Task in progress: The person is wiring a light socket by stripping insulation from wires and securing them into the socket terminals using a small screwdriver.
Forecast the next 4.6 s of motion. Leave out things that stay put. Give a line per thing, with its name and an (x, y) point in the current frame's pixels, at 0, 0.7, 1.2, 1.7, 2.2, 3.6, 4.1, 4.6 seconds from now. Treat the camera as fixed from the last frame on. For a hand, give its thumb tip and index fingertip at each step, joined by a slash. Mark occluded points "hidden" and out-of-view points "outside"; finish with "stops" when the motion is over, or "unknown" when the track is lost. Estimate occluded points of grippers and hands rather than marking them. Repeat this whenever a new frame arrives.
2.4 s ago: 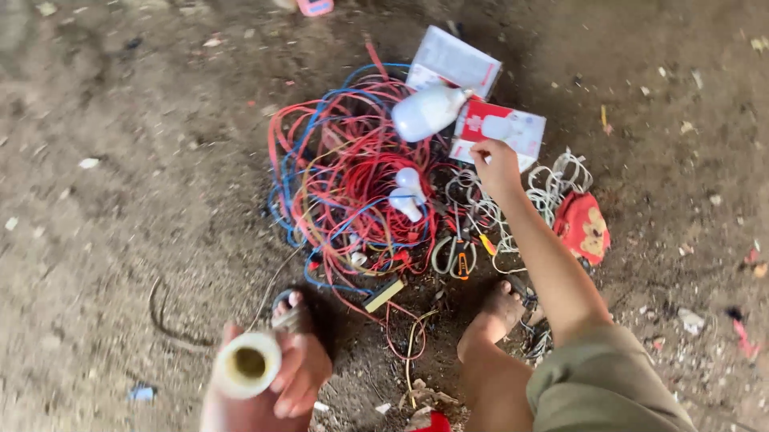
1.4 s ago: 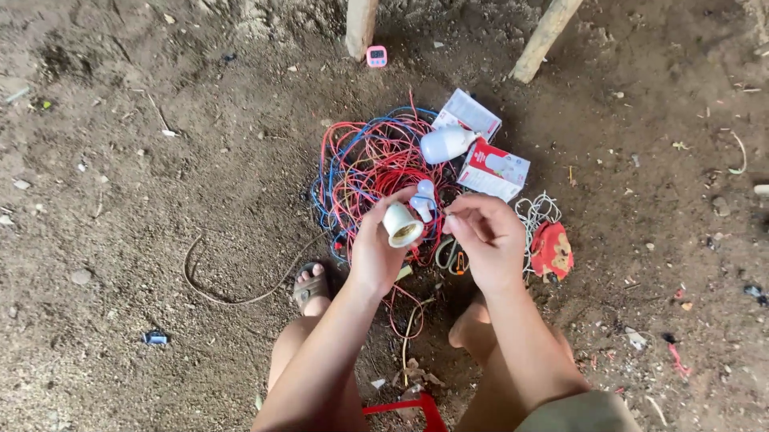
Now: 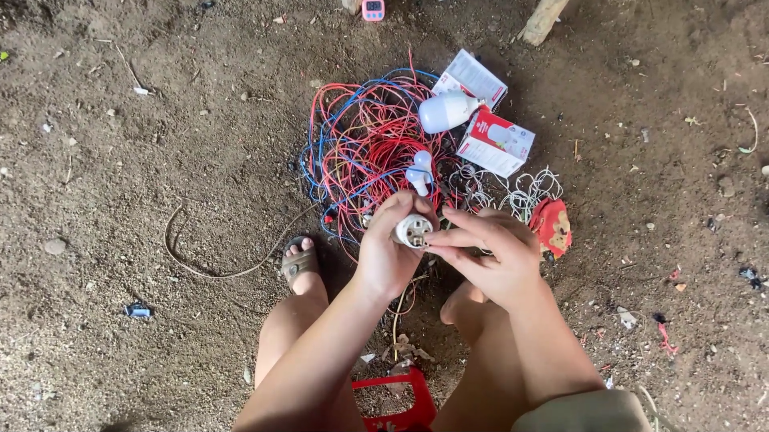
left hand: (407, 199)/(421, 207) (413, 206)/(424, 217) (420, 204)/(431, 215) (420, 201)/(433, 217) (415, 199)/(428, 215) (419, 200)/(428, 215) (415, 201)/(425, 216) (392, 194)/(406, 214)
right hand: (435, 241)/(443, 212) (442, 241)/(437, 217) (440, 255)/(435, 228) (447, 242)/(438, 227) (443, 238)/(434, 229) (441, 253)/(430, 233) (441, 298)/(428, 231) (429, 294)/(414, 225)

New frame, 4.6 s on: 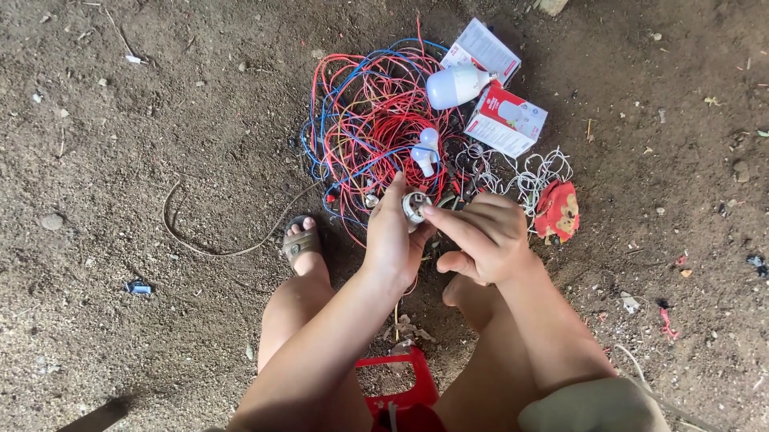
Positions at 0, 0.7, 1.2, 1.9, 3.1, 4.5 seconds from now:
white light socket: (416, 208) (431, 209) (429, 206) (419, 199) (414, 191) (422, 191)
left hand: (401, 174)/(415, 195) (433, 176)/(439, 191) (431, 174)/(438, 188) (418, 164)/(425, 179) (410, 158)/(419, 175) (420, 157)/(431, 174)
right hand: (439, 281)/(425, 207) (460, 199)/(444, 193) (468, 193)/(456, 187) (430, 224)/(419, 205) (429, 206)/(417, 193) (439, 193)/(437, 192)

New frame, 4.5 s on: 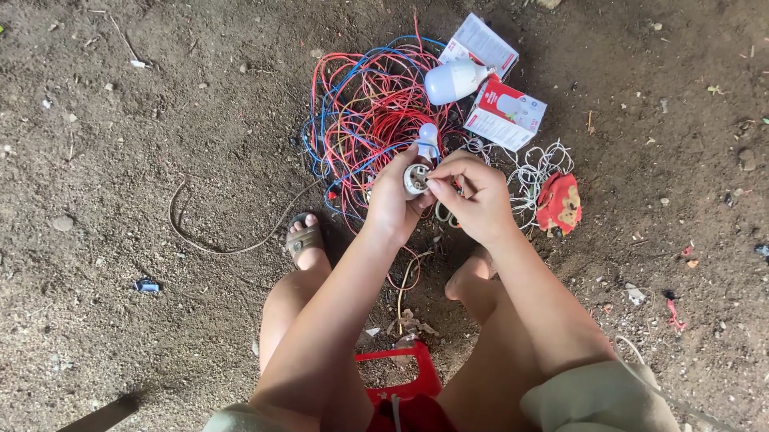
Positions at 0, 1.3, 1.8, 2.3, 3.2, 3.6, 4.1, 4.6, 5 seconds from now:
white light socket: (417, 180) hidden hidden (320, 167) (423, 205) (430, 208) stops
right hand: (431, 180)/(430, 179) (521, 126)/(522, 119) (505, 127)/(502, 128) (530, 131)/(528, 131) (457, 212)/(454, 206) (447, 213)/(442, 213) (446, 209)/(443, 201) stops

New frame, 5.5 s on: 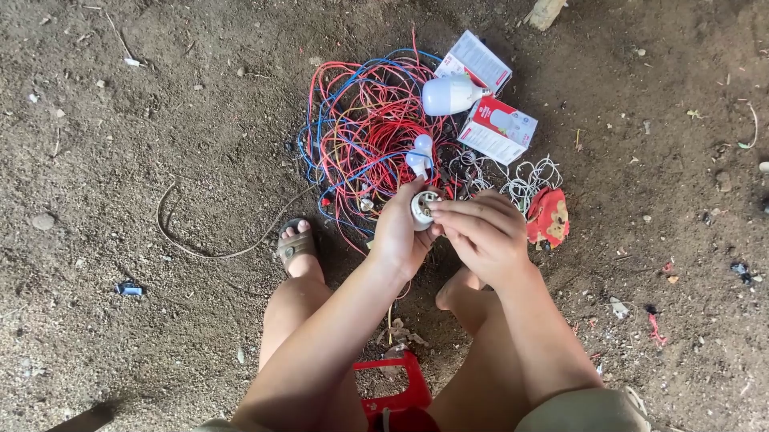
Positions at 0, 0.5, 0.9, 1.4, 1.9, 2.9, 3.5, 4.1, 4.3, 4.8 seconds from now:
white light socket: (425, 209) (419, 202) (424, 203) (420, 203) (425, 207) (420, 206) (427, 209) (398, 196) (394, 195) (403, 198)
left hand: (419, 179)/(434, 190) (404, 178)/(423, 187) (409, 180)/(427, 187) (405, 180)/(421, 189) (410, 181)/(427, 192) (405, 184)/(420, 193) (418, 182)/(431, 196) (391, 166)/(413, 183) stops
right hand: (444, 212)/(432, 215) (444, 209)/(433, 211) (445, 210)/(436, 211) (440, 209)/(427, 215) (443, 205)/(431, 209) (442, 211)/(433, 223) (445, 210)/(434, 212) (423, 230)/(416, 224) (416, 230)/(409, 225) (437, 220)/(435, 216)

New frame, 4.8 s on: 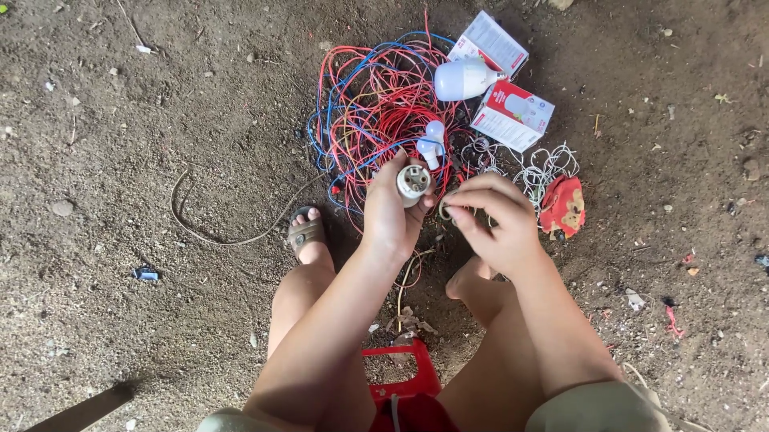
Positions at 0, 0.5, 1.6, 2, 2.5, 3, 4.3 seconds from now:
white light socket: (413, 184) (435, 188) (437, 187) (442, 193) (441, 193) (442, 194) (448, 197)
left hand: (399, 155)/(418, 166) (423, 165)/(440, 173) (424, 164)/(442, 174) (433, 166)/(448, 177) (437, 166)/(448, 177) (438, 165)/(449, 176) (441, 166)/(456, 181)
right hand: (448, 206)/(445, 202) (462, 193)/(456, 192) (461, 190)/(456, 196) (461, 193)/(452, 194) (459, 195)/(452, 193) (461, 193)/(454, 194) (468, 198)/(468, 181)

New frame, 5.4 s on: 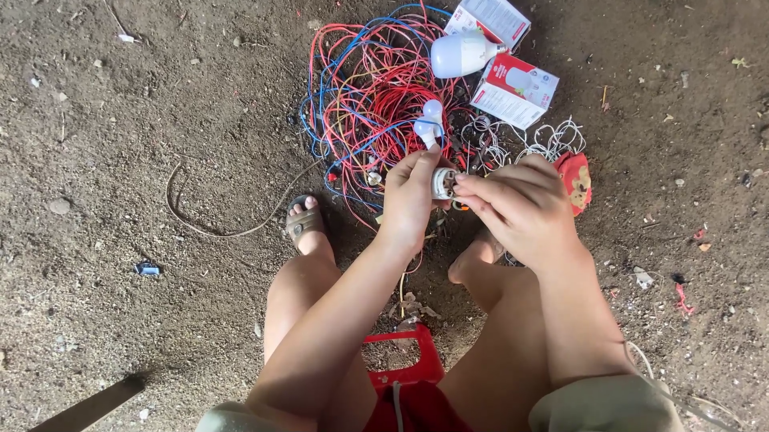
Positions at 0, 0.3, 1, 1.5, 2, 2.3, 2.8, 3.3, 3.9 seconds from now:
right hand: (466, 188)/(459, 181) (463, 190)/(460, 184) (468, 202)/(461, 192) (463, 205)/(458, 197) (453, 200)/(448, 195) (448, 201)/(443, 196) (452, 201)/(447, 193) stops

